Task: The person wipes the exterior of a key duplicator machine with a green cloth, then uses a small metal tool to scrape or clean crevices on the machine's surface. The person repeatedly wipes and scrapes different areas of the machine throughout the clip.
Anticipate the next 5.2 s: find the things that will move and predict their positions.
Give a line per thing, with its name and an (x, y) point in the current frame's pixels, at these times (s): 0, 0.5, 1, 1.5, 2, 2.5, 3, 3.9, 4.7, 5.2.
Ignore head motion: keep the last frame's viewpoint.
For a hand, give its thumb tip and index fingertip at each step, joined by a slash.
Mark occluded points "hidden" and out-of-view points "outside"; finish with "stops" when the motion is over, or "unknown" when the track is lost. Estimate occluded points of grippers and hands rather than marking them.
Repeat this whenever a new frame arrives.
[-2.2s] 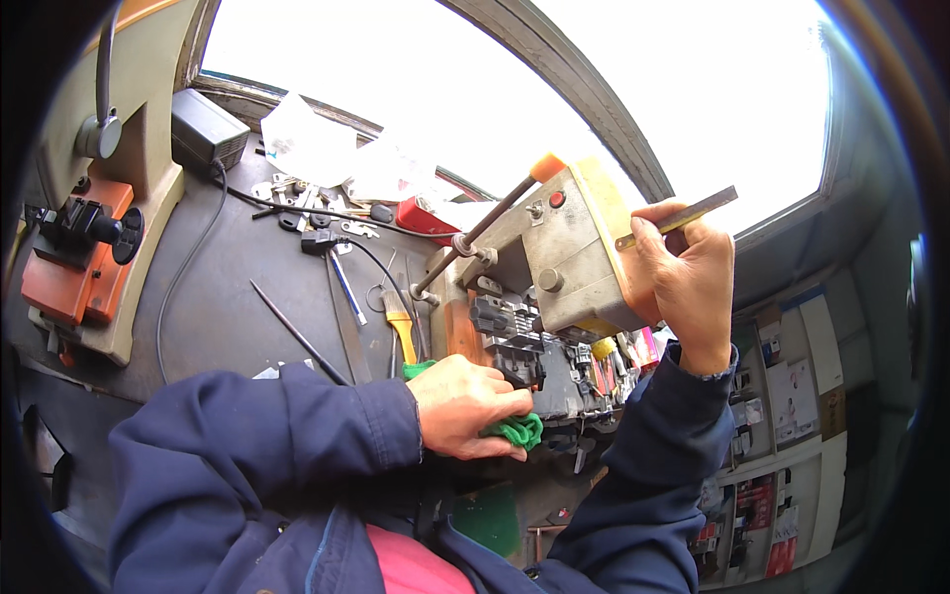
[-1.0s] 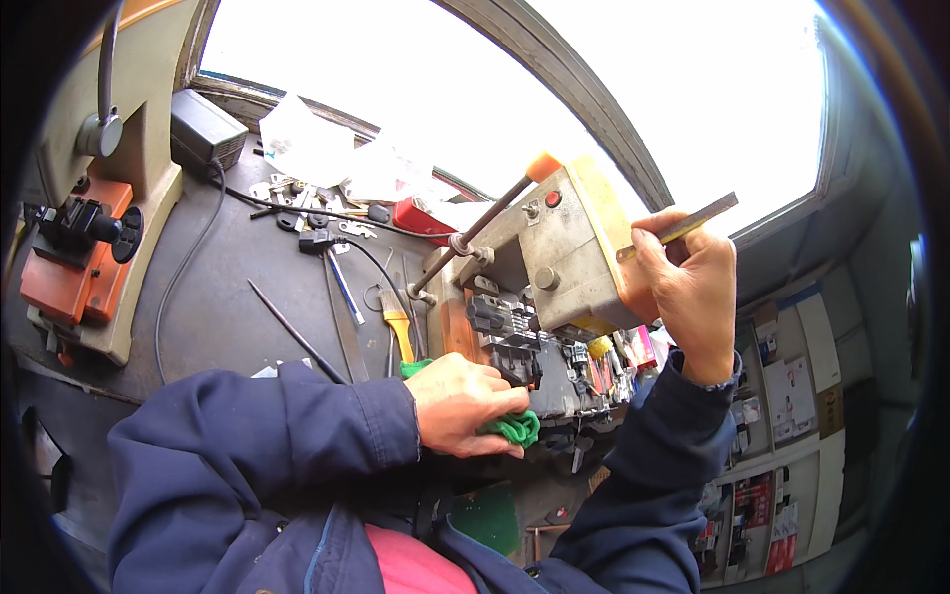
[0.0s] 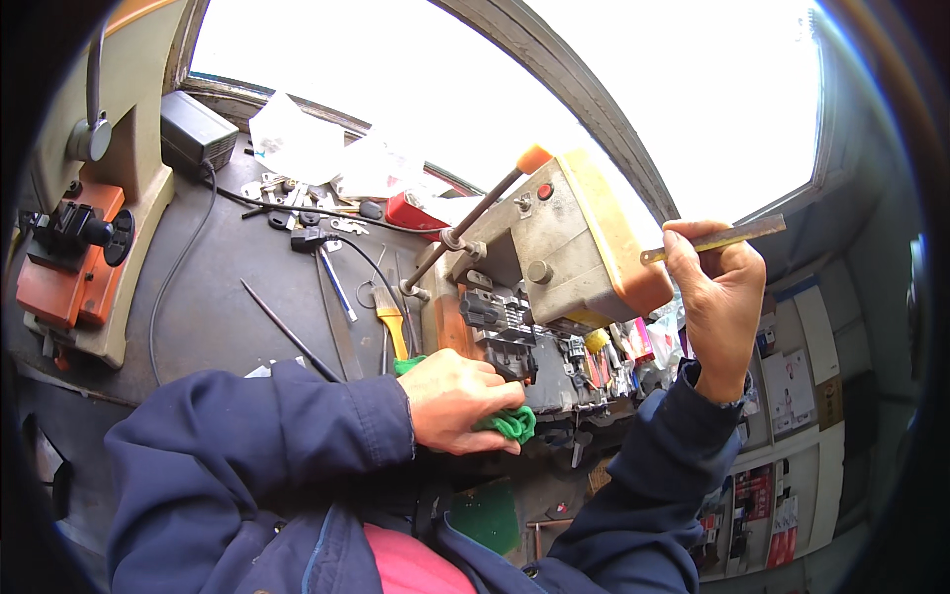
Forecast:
flat metal utility knife: (712, 241) (701, 229) (710, 237) (710, 239) (693, 241) (700, 241) (698, 238) (687, 239) stops
right hand: (669, 234)/(664, 232) (660, 230)/(655, 227) (663, 232)/(658, 231) (665, 235)/(659, 232) (657, 239)/(654, 236) (667, 235)/(664, 232) (653, 237)/(648, 235) (638, 238)/(636, 238) stops

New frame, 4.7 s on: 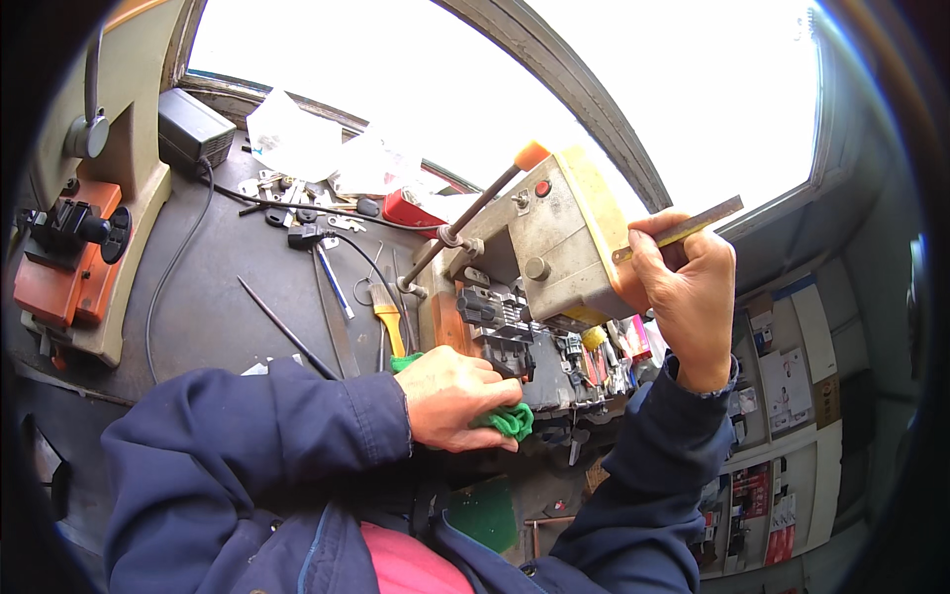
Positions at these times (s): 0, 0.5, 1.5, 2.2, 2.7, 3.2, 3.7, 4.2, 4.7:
flat metal utility knife: (678, 232) (681, 237) (679, 232) (686, 237) (682, 236) (692, 238) (696, 241) (688, 239) (684, 240)

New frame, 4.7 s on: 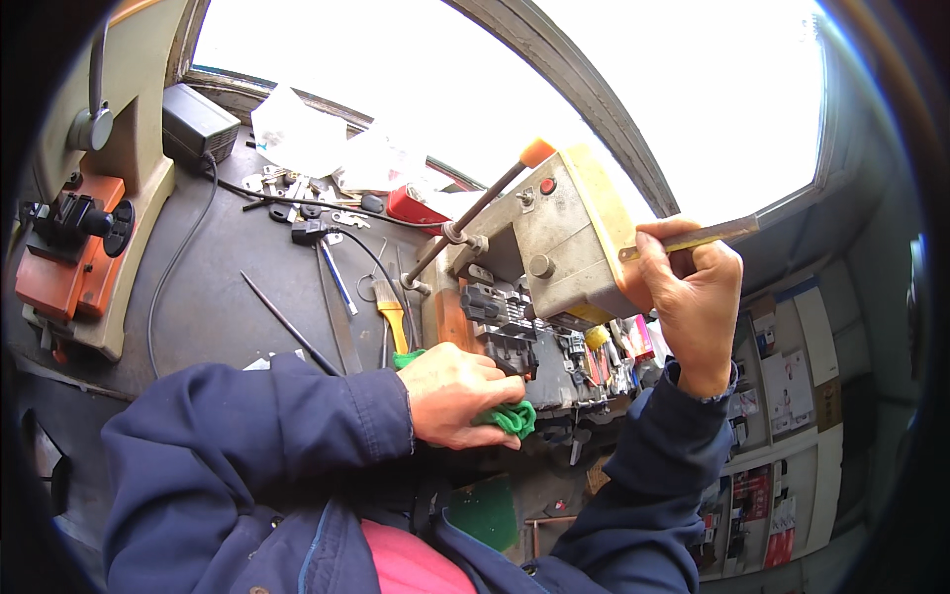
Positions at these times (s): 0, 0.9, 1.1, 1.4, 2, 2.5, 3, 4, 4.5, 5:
flat metal utility knife: (689, 239) (699, 243) (697, 243) (695, 251) (694, 245) (701, 248) (693, 254) (694, 255) (704, 257) (696, 257)
right hand: (643, 233)/(640, 233) (650, 239)/(647, 236) (647, 240)/(644, 238) (644, 244)/(640, 243) (646, 241)/(643, 241) (650, 244)/(646, 242) (644, 250)/(641, 248) stops

